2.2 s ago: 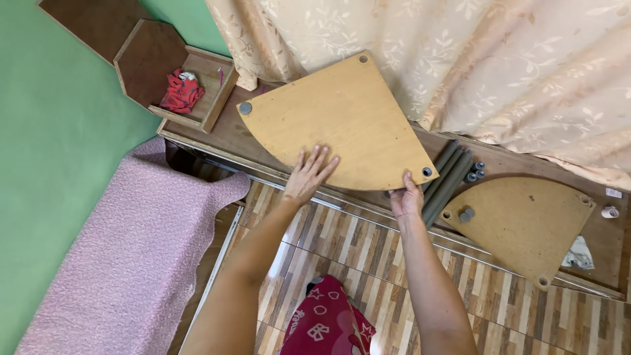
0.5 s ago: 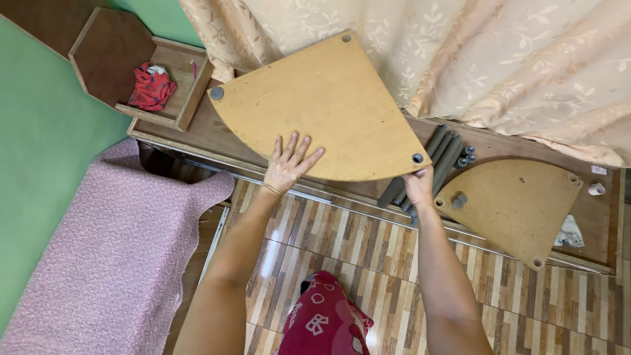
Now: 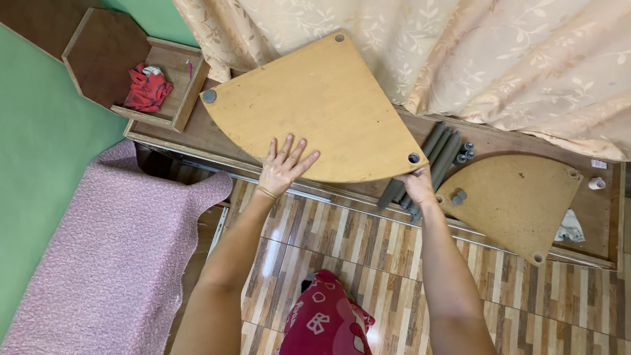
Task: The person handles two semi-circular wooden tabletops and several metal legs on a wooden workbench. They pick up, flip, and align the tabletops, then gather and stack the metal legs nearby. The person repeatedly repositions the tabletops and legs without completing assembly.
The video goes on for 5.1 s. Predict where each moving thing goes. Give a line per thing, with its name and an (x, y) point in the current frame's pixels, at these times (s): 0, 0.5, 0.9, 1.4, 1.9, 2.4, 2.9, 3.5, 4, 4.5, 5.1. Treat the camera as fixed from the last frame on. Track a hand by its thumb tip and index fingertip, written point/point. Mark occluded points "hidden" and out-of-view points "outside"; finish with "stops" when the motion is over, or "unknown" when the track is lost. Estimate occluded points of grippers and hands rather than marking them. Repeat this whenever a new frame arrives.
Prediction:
light wooden quarter-circle tabletop: (314, 113) (310, 110) (312, 111) (320, 113) (324, 115) (332, 122) (330, 126) (330, 125) (327, 129) (323, 123) (317, 122)
gray tubular leg: (407, 182) (416, 186) (451, 156) (459, 157) (422, 174) (406, 193) (375, 208) hidden hidden hidden hidden
left hand: (296, 160)/(317, 152) (294, 158)/(317, 151) (297, 159)/(318, 151) (305, 161)/(320, 153) (310, 162)/(323, 156) (317, 166)/(326, 161) (317, 169)/(326, 164) (318, 171)/(329, 166) (319, 175)/(330, 165) (310, 172)/(320, 158) (277, 157)/(259, 115)
right hand: (394, 175)/(395, 162) (434, 168)/(448, 158) (456, 163)/(475, 159) (461, 171)/(481, 172) (458, 141)/(476, 141) (439, 143)/(456, 145) (382, 169)/(386, 163) (380, 176)/(385, 168) (432, 179)/(418, 167) (400, 168)/(399, 161) (391, 166)/(389, 158)

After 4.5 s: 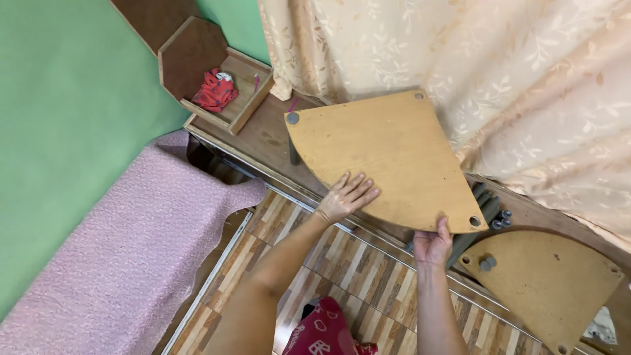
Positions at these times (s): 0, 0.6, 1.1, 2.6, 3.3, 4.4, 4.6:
light wooden quarter-circle tabletop: (385, 160) (380, 157) (384, 158) (397, 160) (444, 185) (457, 198) (457, 197)
round gray screw cap: (293, 118) (293, 118) (286, 118) (298, 124) (345, 136) hidden hidden
left hand: (363, 198)/(377, 189) (338, 178)/(332, 139) (303, 137)/(303, 118) (308, 118)/(295, 122) (351, 139)/(346, 123) (357, 146)/(366, 138) (358, 145)/(362, 141)
right hand: (445, 218)/(444, 211) (436, 213)/(434, 206) (438, 214)/(436, 205) (462, 221)/(460, 211) (509, 257)/(503, 246) (519, 271)/(513, 259) (519, 271)/(514, 260)

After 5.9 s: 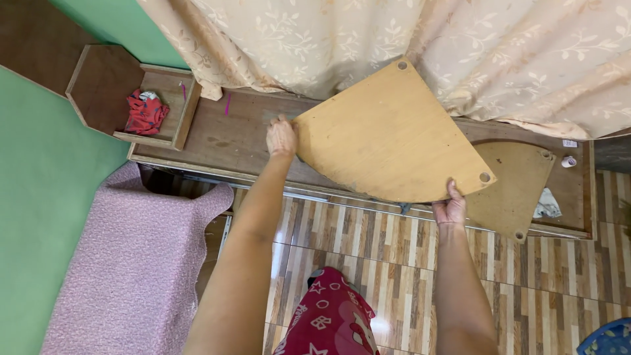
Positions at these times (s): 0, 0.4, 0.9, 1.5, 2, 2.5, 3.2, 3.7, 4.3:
left hand: (296, 126)/(284, 121) (299, 130)/(287, 123) (299, 133)/(291, 125) (287, 141)/(294, 134) (287, 142)/(293, 134) (287, 139)/(291, 133) (291, 135)/(288, 132) (289, 138)/(288, 136) (289, 141)/(295, 134)
right hand: (451, 181)/(453, 175) (446, 187)/(487, 189) (450, 184)/(464, 172) (445, 186)/(464, 173) (446, 188)/(465, 175) (449, 188)/(468, 175) (450, 187)/(469, 174) (452, 187)/(474, 174) (454, 185)/(475, 173)

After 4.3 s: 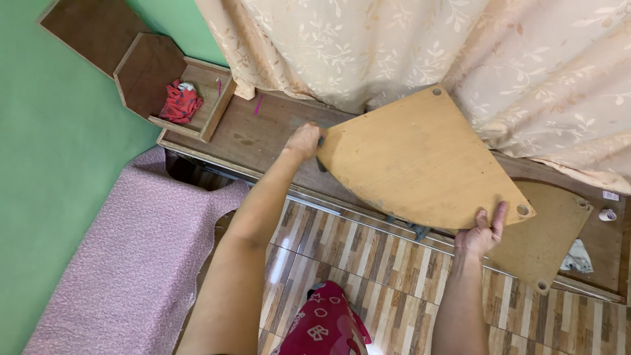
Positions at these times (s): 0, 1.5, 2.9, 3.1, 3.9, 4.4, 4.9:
light wooden quarter-circle tabletop: (422, 165) (425, 164) (423, 160) (423, 161) (427, 160) (423, 151) (410, 152)
round gray screw cap: (321, 140) hidden hidden (319, 140) (334, 136) (387, 223) (430, 227)
left hand: (317, 144)/(324, 138) (324, 134)/(323, 135) (325, 133)/(311, 127) (316, 142)/(317, 137) (337, 143)/(333, 127) (388, 231)/(394, 215) (429, 232)/(433, 222)
right hand: (481, 210)/(505, 200) (481, 209)/(506, 200) (481, 207)/(507, 197) (480, 208)/(506, 197) (486, 207)/(512, 196) (487, 194)/(512, 184) (475, 194)/(498, 184)

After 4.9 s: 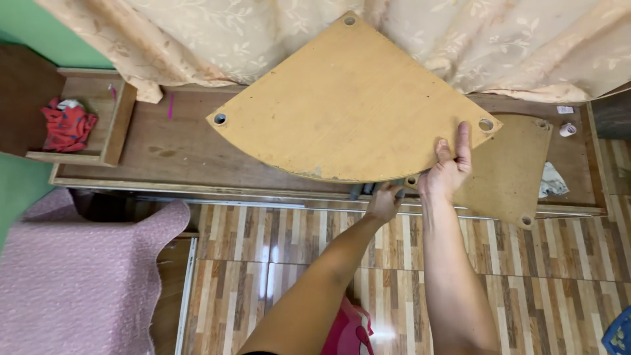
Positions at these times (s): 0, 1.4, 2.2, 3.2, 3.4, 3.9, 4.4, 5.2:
light wooden quarter-circle tabletop: (351, 108) (358, 119) (415, 111) (446, 76) (420, 72) (574, 74) (618, 132) (578, 180)
gray tubular leg: hidden (236, 146) (259, 168) (249, 118) (278, 119) (333, 119) (365, 124) (390, 145)
round gray screw cap: (400, 193) hidden hidden hidden hidden (438, 158) hidden hidden
left hand: (399, 200)/(402, 187) (231, 140)/(240, 127) (267, 127)/(250, 114) (263, 88)/(259, 77) (330, 101)/(315, 78) (340, 86)/(328, 67) (376, 87)/(362, 67) (397, 110)/(379, 84)
right hand: (440, 140)/(463, 122) (461, 154)/(470, 144) (580, 164)/(560, 147) (516, 157)/(526, 127) (486, 150)/(496, 124) (549, 155)/(558, 141) (580, 196)/(599, 178) (585, 238)/(599, 222)

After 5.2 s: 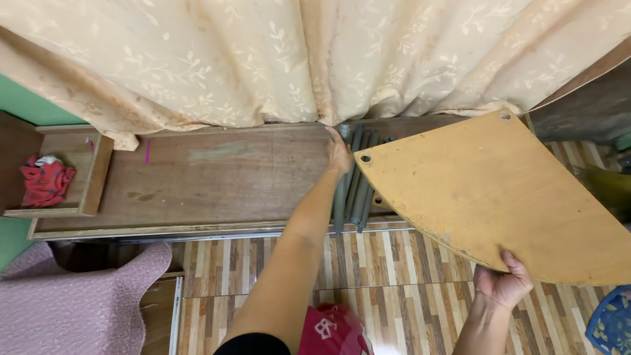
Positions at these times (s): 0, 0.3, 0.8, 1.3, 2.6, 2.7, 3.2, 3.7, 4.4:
light wooden quarter-circle tabletop: (498, 202) (484, 213) (470, 216) (454, 215) (424, 173) (423, 168) (404, 175) (379, 225) (384, 240)
gray tubular leg: (341, 180) (342, 179) (339, 172) (326, 174) (298, 146) stops
left hand: (348, 146)/(326, 125) (348, 144)/(336, 125) (348, 164)/(343, 145) (345, 171)/(344, 167) (326, 155)/(317, 169) (322, 152)/(313, 167) (305, 144)/(293, 162) (290, 181)/(278, 194) (317, 167)/(304, 161)
right hand: (509, 255)/(520, 239) (497, 265)/(509, 248) (481, 267)/(495, 252) (471, 263)/(481, 250) (479, 208)/(544, 209) (475, 204)/(541, 196) (440, 149)/(478, 122) (423, 170)/(439, 181) (451, 206)/(446, 213)

